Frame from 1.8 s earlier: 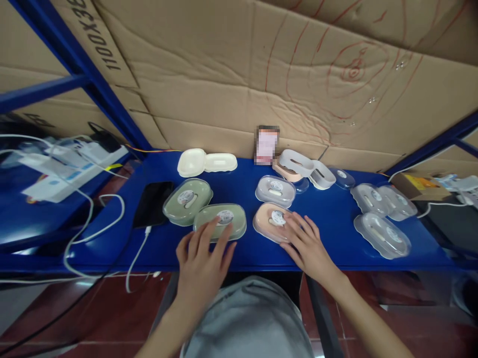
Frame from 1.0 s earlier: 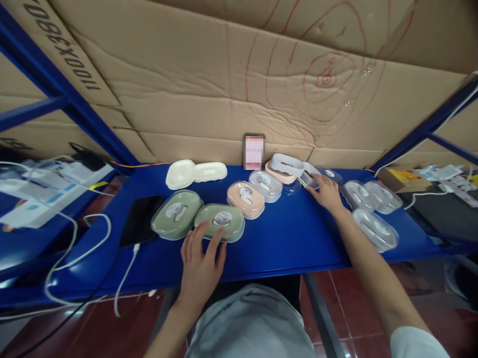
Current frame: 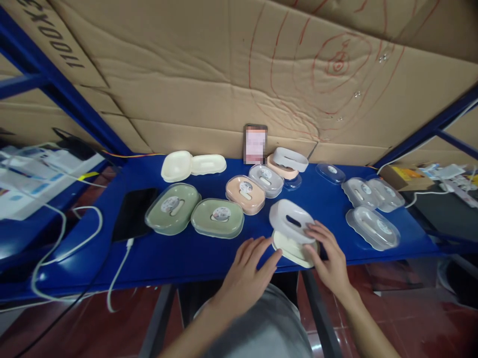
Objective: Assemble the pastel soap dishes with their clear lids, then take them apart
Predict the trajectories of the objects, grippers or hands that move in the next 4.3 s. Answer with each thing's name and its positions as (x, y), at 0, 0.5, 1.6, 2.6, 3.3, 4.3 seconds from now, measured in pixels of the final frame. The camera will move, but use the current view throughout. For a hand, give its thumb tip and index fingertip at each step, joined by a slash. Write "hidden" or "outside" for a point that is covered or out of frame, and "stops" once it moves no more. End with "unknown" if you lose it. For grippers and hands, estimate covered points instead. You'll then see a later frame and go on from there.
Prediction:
grey slotted soap tray: (293, 221) (306, 205) (266, 240) (267, 247) (264, 250) (325, 198)
cream soap dish base: (292, 250) (267, 244) (260, 261) hidden hidden hidden
clear lid with sticker: (331, 172) (331, 172) (331, 172) (294, 223) (263, 245) (325, 193)
left hand: (271, 262)/(282, 249) (257, 263)/(261, 260) (251, 263)/(257, 242) (253, 268)/(249, 230) (254, 268)/(251, 231) (249, 260)/(256, 242)
right hand: (308, 246)/(305, 233) (331, 191)/(329, 180) (273, 264)/(259, 253) (299, 232)/(297, 215) (264, 267)/(259, 247) (282, 173)/(274, 167)

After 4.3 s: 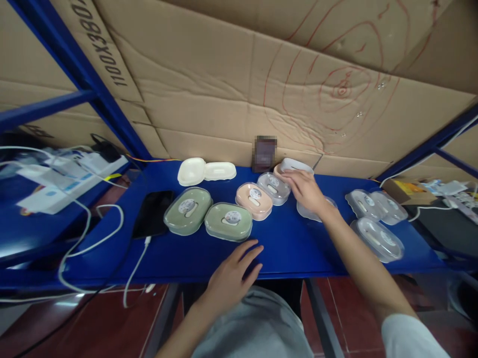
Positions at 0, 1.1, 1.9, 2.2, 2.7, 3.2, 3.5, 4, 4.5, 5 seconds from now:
pink slotted soap tray: (282, 173) (282, 173) (287, 178) (294, 176) (296, 197) (292, 236) (294, 232) (299, 230) (267, 251) (264, 255)
cream soap dish base: (192, 171) (192, 171) (192, 171) (192, 171) (192, 171) (197, 169) (194, 167) (268, 263) (265, 276) hidden
left hand: (256, 265)/(264, 247) (256, 264)/(262, 254) (257, 265)/(263, 255) (257, 265)/(263, 255) (216, 248)/(228, 239) (203, 180)/(191, 172) (190, 176)/(186, 176) (240, 287)/(255, 281) (242, 281)/(248, 270) (245, 278)/(252, 271)
right hand: (289, 183)/(281, 177) (302, 195)/(299, 193) (295, 188)/(294, 180) (299, 185)/(299, 181) (316, 223)/(316, 215) (303, 261)/(300, 247) (300, 254)/(296, 240) (310, 254)/(306, 241) (287, 274)/(278, 260) (282, 276)/(274, 264)

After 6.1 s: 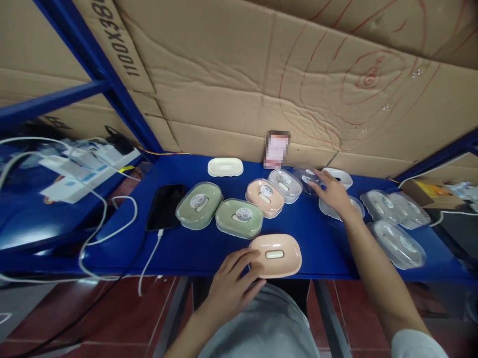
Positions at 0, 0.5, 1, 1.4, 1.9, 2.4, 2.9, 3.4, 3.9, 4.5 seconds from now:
pink slotted soap tray: (275, 255) (277, 255) (274, 255) (273, 254) (274, 255) (285, 231) (250, 177) (243, 169) stops
clear lid with sticker: (307, 180) (281, 249) (276, 252) (275, 253) (276, 251) (285, 224) (250, 173) (245, 165) stops
cream soap dish base: (226, 167) (226, 167) (226, 167) (226, 167) (226, 167) (230, 167) (212, 142) (263, 254) (275, 249) (278, 244)
left hand: (260, 276)/(263, 270) (255, 271)/(255, 251) (253, 271)/(255, 246) (254, 271)/(253, 249) (254, 272)/(254, 247) (222, 180)/(226, 170) (207, 160)/(207, 154) (238, 275)/(260, 269) (255, 267)/(270, 262) (262, 259)/(271, 254)
right hand: (310, 182)/(315, 170) (299, 273)/(292, 246) (292, 273)/(281, 250) (291, 272)/(280, 251) (285, 276)/(280, 246) (284, 240)/(287, 212) (245, 184)/(244, 164) (276, 203)/(278, 184) (285, 191)/(289, 177) (285, 200)/(285, 182)

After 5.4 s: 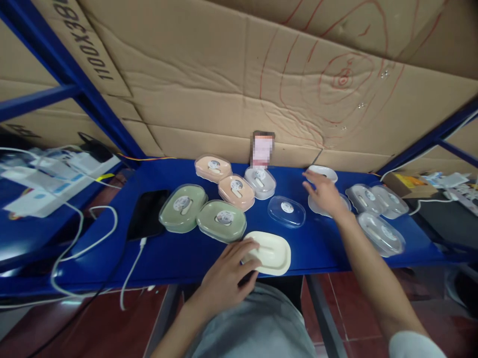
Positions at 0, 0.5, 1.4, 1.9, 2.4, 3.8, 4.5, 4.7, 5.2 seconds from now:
green soap dish with clear lid: (183, 207) (183, 207) (183, 207) (183, 207) (183, 207) (181, 187) (176, 172) (175, 172) (179, 175)
green soap dish with clear lid: (222, 220) (222, 220) (222, 220) (222, 220) (222, 220) (222, 220) (222, 220) (222, 220) (205, 224)
pink soap dish with clear lid: (236, 192) (236, 192) (236, 192) (236, 192) (236, 192) (236, 192) (236, 192) (236, 192) (225, 194)
grey soap dish with clear lid: (260, 182) (260, 182) (260, 182) (260, 182) (260, 182) (257, 179) (243, 173) stops
grey slotted soap tray: (322, 175) (312, 181) (266, 250) (267, 250) (267, 252) (293, 186) stops
clear lid with sticker: (287, 211) (287, 211) (287, 211) (286, 211) (267, 246) (293, 181) stops
left hand: (252, 270)/(261, 267) (255, 268)/(261, 261) (257, 270)/(257, 262) (253, 269)/(255, 260) (252, 269)/(255, 250) (196, 194)/(185, 184) (203, 172)/(199, 164) (206, 174)/(206, 168) (208, 241)/(211, 215)
right hand: (304, 187)/(303, 178) (311, 196)/(310, 188) (285, 269)/(277, 256) (291, 229)/(290, 209) (284, 267)/(277, 246) (264, 194)/(262, 182) (253, 186)/(245, 176) (243, 193)/(235, 184) (232, 212)/(228, 194)

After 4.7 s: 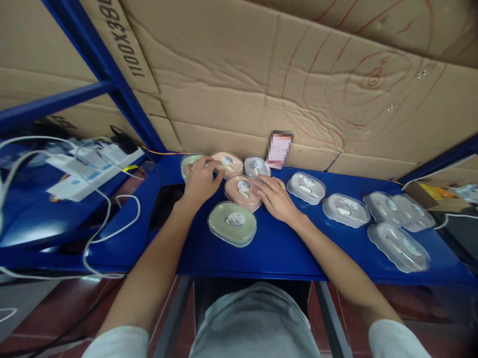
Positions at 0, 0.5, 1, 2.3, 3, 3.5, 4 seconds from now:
green soap dish with clear lid: (232, 223) (221, 220) (207, 211) stops
grey slotted soap tray: (346, 211) (346, 211) (346, 211) (349, 210) (352, 197) stops
clear lid with sticker: (349, 206) (349, 206) (349, 206) (353, 205) (355, 192) stops
grey slotted soap tray: (306, 188) (306, 188) (308, 186) (311, 176) (315, 178) (299, 196) (289, 205)
clear lid with sticker: (308, 183) (308, 183) (310, 182) (309, 171) (315, 173) (299, 190) (293, 191)
grey slotted soap tray: (398, 248) (398, 248) (398, 248) (398, 248) (405, 244) (351, 230) (334, 202)
clear lid with sticker: (401, 245) (401, 245) (401, 245) (401, 245) (401, 241) (343, 228) (319, 201)
left hand: (224, 171)/(223, 166) (222, 237)/(227, 212) (222, 222)/(225, 207) (287, 153)/(276, 128) (306, 181)/(315, 167) (298, 205)/(303, 193) (290, 200)/(290, 193)
right hand: (259, 193)/(250, 183) (246, 211)/(243, 193) (285, 194)/(283, 184) (343, 221)/(344, 206) (380, 225)/(388, 214) (346, 245)/(348, 222) (323, 205)/(319, 193)

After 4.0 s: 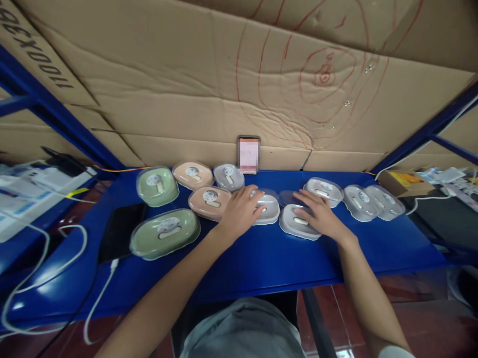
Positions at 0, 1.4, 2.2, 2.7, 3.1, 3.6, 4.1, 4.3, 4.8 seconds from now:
grey slotted soap tray: (323, 193) (320, 191) (310, 186) (296, 185) stops
clear lid with sticker: (326, 188) (323, 184) (320, 175) (320, 175) (320, 175) hidden hidden hidden hidden
grey slotted soap tray: (263, 210) (255, 199) stops
clear lid with sticker: (264, 196) (258, 181) stops
clear lid with sticker: (295, 201) (292, 186) hidden hidden hidden hidden hidden hidden hidden
grey slotted soap tray: (360, 203) (360, 203) (360, 203) (353, 199) (333, 199) (328, 192) (330, 197) stops
clear lid with sticker: (363, 197) (363, 197) (363, 197) (351, 192) (338, 185) (323, 181) stops
grey slotted soap tray: (385, 203) (385, 203) (385, 203) (385, 203) (385, 203) (385, 203) (375, 200) (357, 203) (357, 203)
clear lid with sticker: (388, 199) (388, 199) (388, 199) (388, 199) (388, 199) (388, 199) (376, 195) (371, 189) (337, 179)
left hand: (262, 205)/(262, 198) (268, 224)/(268, 227) (268, 235)/(266, 228) (271, 242)/(271, 235) stops
right hand: (297, 206)/(293, 193) (321, 191)/(318, 179) (317, 190)/(312, 184) (344, 192)/(351, 184) (338, 186)/(336, 179) (326, 193)/(326, 190) (370, 202)/(384, 191) (369, 195)/(375, 188) (329, 179)/(332, 171)

